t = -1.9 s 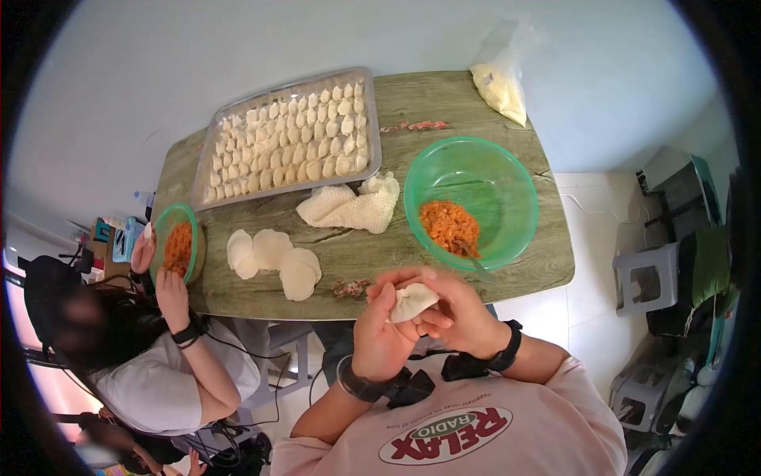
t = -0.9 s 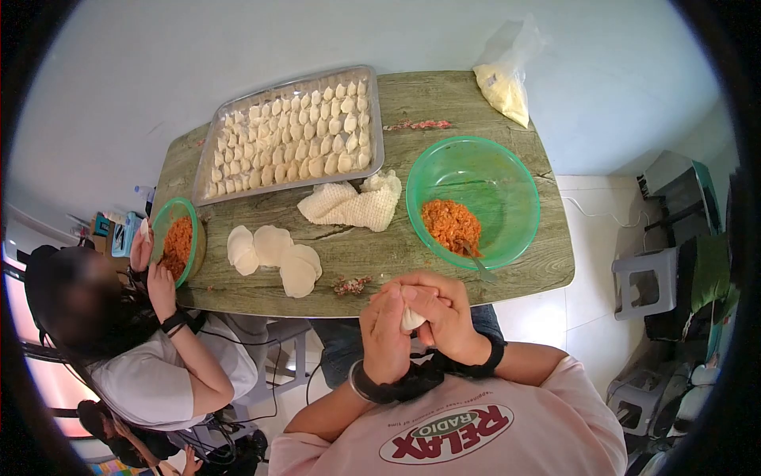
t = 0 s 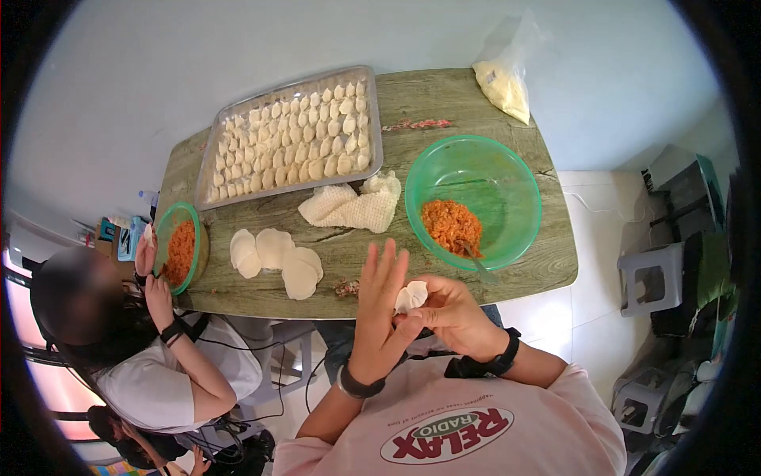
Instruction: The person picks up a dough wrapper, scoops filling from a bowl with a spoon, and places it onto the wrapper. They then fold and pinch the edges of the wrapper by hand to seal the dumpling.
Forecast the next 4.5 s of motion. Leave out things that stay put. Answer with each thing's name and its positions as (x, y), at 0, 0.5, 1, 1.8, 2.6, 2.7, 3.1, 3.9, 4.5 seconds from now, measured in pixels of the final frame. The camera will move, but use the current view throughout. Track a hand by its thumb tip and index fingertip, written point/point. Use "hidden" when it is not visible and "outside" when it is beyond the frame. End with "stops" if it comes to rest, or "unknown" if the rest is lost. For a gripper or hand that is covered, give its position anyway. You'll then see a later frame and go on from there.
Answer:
white folded dumpling: (411, 296) (422, 297) (421, 297) (311, 214) (227, 114) (234, 119) hidden hidden hidden
left hand: (424, 310)/(410, 264) (407, 299)/(400, 294) (406, 299)/(404, 279) (289, 221)/(309, 201) (228, 106)/(224, 110) (232, 113)/(228, 117) (236, 121)/(235, 122) (235, 124)/(233, 123) (241, 129)/(237, 133)
right hand: (414, 313)/(398, 291) (410, 314)/(409, 290) (407, 313)/(406, 290) (420, 327)/(417, 310) (434, 300)/(438, 290) (427, 285)/(431, 276) (418, 257)/(421, 247) (415, 260)/(419, 250) (433, 295)/(438, 293)

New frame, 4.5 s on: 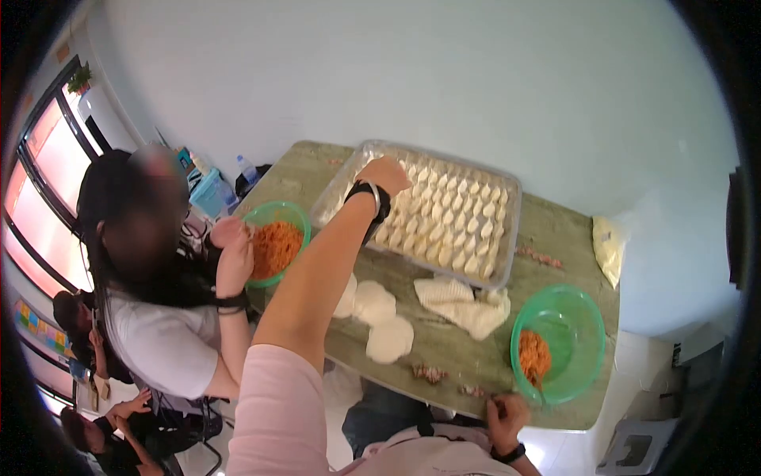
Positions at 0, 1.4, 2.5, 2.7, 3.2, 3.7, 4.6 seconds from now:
round white dough wrapper: hidden (341, 283) (440, 375) (452, 395) (453, 407) (458, 407) (463, 409)
metal spoon: (540, 392) (540, 392) (540, 392) (540, 392) (542, 393) (574, 367) (560, 385)
left hand: (402, 182)/(394, 182) (333, 287)/(332, 277) (421, 361)/(437, 356) (435, 382)/(455, 379) (439, 393)/(458, 388) (447, 395)/(464, 389) (453, 397)/(468, 391)
right hand: (491, 404)/(497, 404) (493, 409)/(496, 411) (493, 408)/(497, 410) (520, 414)/(528, 410) (544, 400)/(547, 390) (586, 379)/(585, 372) (574, 381)/(566, 384)

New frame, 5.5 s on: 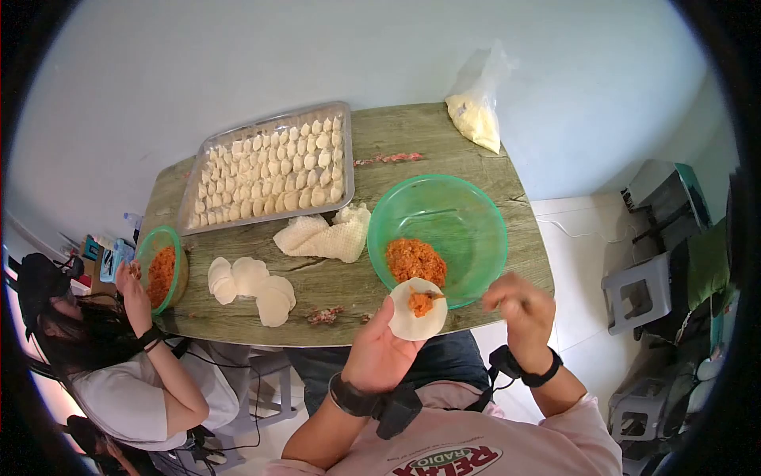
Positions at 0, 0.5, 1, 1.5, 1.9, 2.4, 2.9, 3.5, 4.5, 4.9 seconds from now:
round white dough wrapper: (417, 309) (410, 313) (404, 315) (391, 326) (395, 328) (391, 328) hidden hidden (410, 322) (403, 322)
metal spoon: (458, 297) (448, 331) (451, 316) (467, 278) (463, 284) (467, 277) (467, 279) (462, 281) (447, 317) (460, 287)
left hand: (387, 297)/(416, 284) (375, 302)/(411, 292) (373, 306)/(409, 295) (362, 319)/(387, 306) stops
right hand: (495, 312)/(488, 301) (473, 373)/(470, 356) (487, 352)/(485, 338) (478, 284)/(476, 280) (477, 288)/(473, 284) (492, 258)/(481, 265) (488, 266)/(479, 273) (499, 264)/(488, 271) (492, 330)/(483, 324) (481, 303)/(480, 296)

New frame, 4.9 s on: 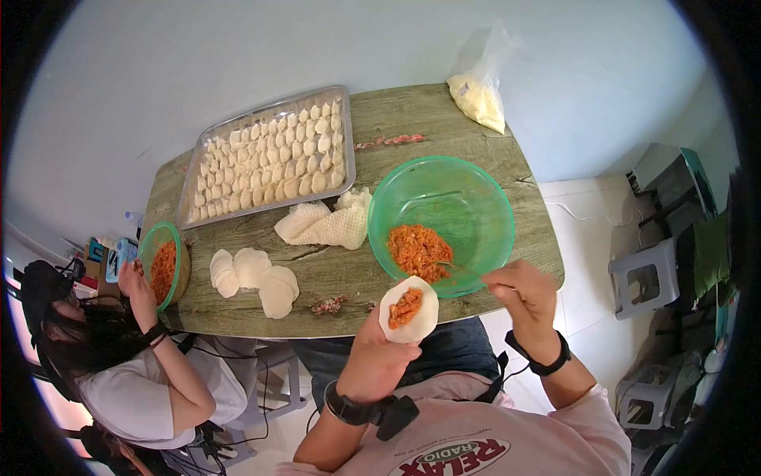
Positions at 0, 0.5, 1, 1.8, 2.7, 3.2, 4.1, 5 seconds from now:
round white dough wrapper: (409, 311) (411, 319) (409, 320) (409, 321) (413, 323) (419, 329) (413, 345) (410, 342)
metal spoon: (468, 273) (449, 285) (453, 283) (442, 276) (446, 285) stops
left hand: (417, 341)/(410, 289) (386, 326)/(410, 294) (376, 320)/(408, 296) (376, 318)/(409, 296) (386, 331)/(415, 303) (426, 350)/(423, 322) (424, 351)/(416, 331) (413, 343)/(410, 329)
right hand: (491, 290)/(490, 282) (452, 338)/(448, 291) (467, 315)/(461, 288) (447, 306)/(440, 290) (445, 337)/(431, 335) (444, 338)/(446, 312) (439, 344)/(437, 332) (438, 338)/(438, 332)

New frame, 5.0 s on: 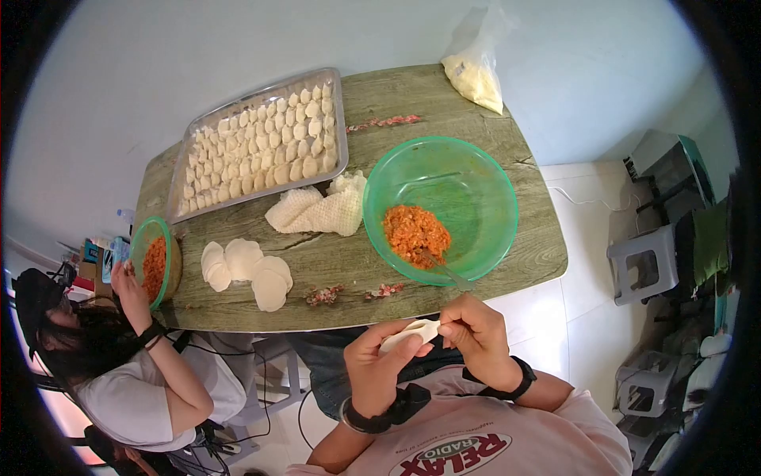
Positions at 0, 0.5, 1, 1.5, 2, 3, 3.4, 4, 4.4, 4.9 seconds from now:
round white dough wrapper: (411, 334) (414, 333) (422, 332) (437, 329) (434, 334) (418, 347) (414, 350) (370, 339) (402, 352) (409, 356)
left hand: (415, 336)/(411, 320) (425, 338)/(410, 308) (417, 344)/(412, 318) (411, 338)/(405, 324) (414, 338)/(407, 330) (401, 343)/(418, 313) (401, 344)/(412, 321) (338, 329)/(377, 320) (371, 336)/(408, 333) (387, 341)/(417, 339)
right hand: (441, 329)/(441, 322) (438, 326)/(430, 313) (440, 328)/(425, 314) unknown

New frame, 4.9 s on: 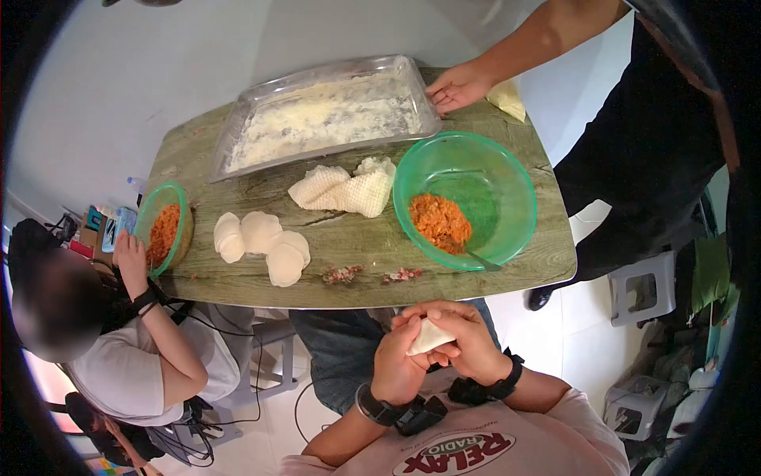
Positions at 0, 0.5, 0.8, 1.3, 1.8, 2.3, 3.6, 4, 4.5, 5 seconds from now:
round white dough wrapper: (429, 337) (430, 339) (419, 345) (363, 301) (358, 284) (360, 284) (438, 338) (447, 343) (447, 350) (421, 309)
empty floured metal tray: (327, 117) (327, 117) (327, 117) (327, 117) (327, 117) (294, 116) (312, 118) stops
left hand: (407, 320)/(437, 320) (409, 317)/(437, 321) (400, 320)/(424, 326) (323, 285)/(369, 287) (331, 269)/(360, 276) (338, 270)/(365, 277) (416, 319)/(446, 318) (428, 322)/(458, 322) (442, 328)/(459, 330) (436, 315)/(434, 292)
right hand: (433, 311)/(409, 315) (429, 311)/(408, 319) (417, 318)/(397, 319) (429, 309)/(420, 258) (438, 121)/(440, 117) (396, 118)/(398, 120) (467, 310)/(434, 308) (448, 320)/(428, 320) (444, 324)/(427, 324) (455, 306)/(429, 292)

